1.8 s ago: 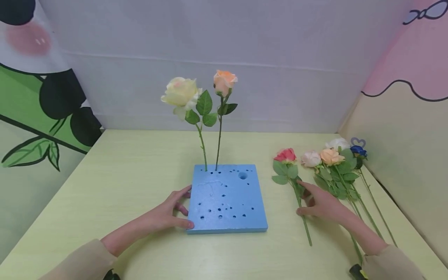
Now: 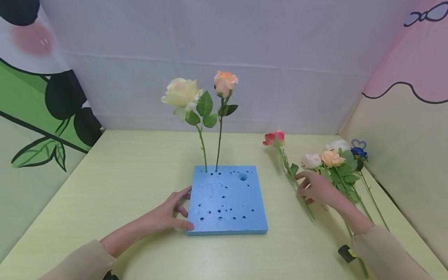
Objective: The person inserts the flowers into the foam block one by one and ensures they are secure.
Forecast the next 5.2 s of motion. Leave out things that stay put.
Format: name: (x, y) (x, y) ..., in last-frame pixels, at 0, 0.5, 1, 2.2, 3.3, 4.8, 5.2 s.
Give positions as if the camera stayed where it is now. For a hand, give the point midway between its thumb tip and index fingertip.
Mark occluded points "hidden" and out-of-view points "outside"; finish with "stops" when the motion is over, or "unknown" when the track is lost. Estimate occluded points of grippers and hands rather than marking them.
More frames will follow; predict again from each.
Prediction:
red artificial rose: (286, 164) (278, 137) (271, 121) (252, 113) (247, 116) (239, 121) (240, 122)
right hand: (289, 184) (274, 164) (261, 152) (237, 141) (232, 142) (227, 151) (227, 152)

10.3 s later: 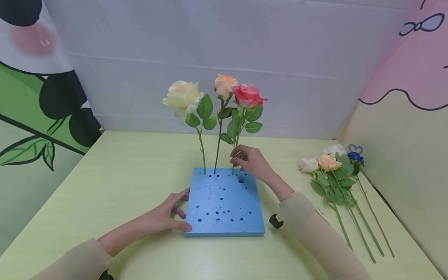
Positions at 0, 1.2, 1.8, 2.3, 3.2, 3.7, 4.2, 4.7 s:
right hand: (226, 159) (240, 158) (266, 160) (288, 162) (317, 177) (322, 193) (324, 203) (324, 205)

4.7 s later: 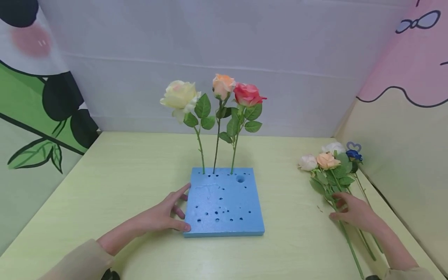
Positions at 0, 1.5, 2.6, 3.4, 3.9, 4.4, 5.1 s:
large pale pink artificial rose: (328, 194) (327, 194) (311, 139) (295, 121) (282, 109) (282, 107) (272, 109)
right hand: (323, 204) (322, 201) (300, 156) (281, 141) (269, 135) (262, 130) (251, 137)

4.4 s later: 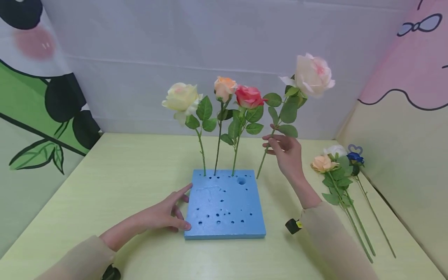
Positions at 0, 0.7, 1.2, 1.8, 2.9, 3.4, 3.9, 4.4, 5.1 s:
large pale pink artificial rose: (283, 109) (273, 111) (272, 112) (270, 111) (268, 112) (271, 113) (268, 114) stops
right hand: (263, 132) (253, 138) (248, 143) (247, 151) (245, 154) (246, 154) stops

